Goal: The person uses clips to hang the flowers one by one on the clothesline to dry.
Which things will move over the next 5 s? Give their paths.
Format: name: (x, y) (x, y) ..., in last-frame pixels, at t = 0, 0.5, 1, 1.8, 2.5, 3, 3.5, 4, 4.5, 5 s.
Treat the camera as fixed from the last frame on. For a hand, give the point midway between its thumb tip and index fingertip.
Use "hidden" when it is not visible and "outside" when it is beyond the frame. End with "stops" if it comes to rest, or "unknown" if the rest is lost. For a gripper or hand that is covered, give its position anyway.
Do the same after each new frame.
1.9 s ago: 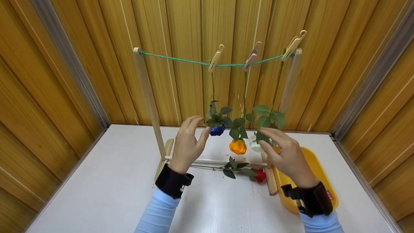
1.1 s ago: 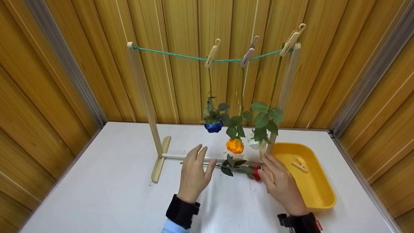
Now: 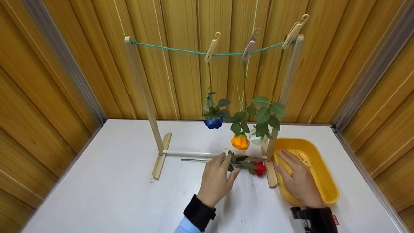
beige clothespin: (303, 161) (303, 161) (303, 161) hidden hidden (293, 156) (288, 148) (264, 150) (251, 158) (245, 160)
left hand: (238, 164) (249, 165) (268, 166) (277, 172) (274, 171) (268, 171) (258, 169) (249, 165) (246, 163) (248, 168)
right hand: (280, 160) (293, 152) (296, 149) (298, 160) (299, 163) (297, 159) (289, 152) (267, 154) (254, 159) (248, 164)

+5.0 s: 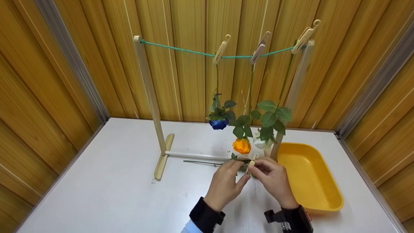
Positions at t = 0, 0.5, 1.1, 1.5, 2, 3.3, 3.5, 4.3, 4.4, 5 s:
red rose with leafy stem: (230, 165) (230, 165) (230, 165) (230, 165) (230, 165) (232, 171) (232, 175) (231, 177) stops
beige clothespin: (251, 164) (251, 165) (253, 166) (257, 165) (261, 163) stops
left hand: (252, 172) (252, 177) (252, 178) (250, 177) (237, 170) (229, 179) (229, 182) (216, 180) (216, 181) (215, 184)
right hand: (253, 168) (253, 168) (258, 164) (259, 166) (263, 165) stops

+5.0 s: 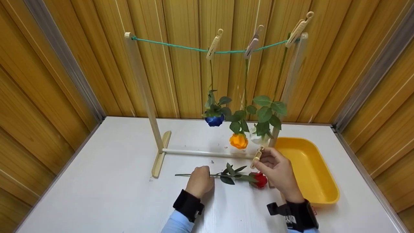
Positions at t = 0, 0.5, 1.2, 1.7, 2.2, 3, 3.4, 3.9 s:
red rose with leafy stem: (228, 175) (223, 171) (213, 160) (205, 153) (199, 155) (193, 141) (187, 133) hidden
beige clothespin: (257, 157) (256, 158) (256, 158) (256, 158) (257, 156) (249, 126) (239, 110) hidden
left hand: (212, 180) (209, 172) (205, 152) (198, 151) (196, 144) (196, 127) (191, 118) unknown
right hand: (260, 160) (258, 160) (258, 160) (258, 160) (259, 158) (251, 130) (242, 115) unknown

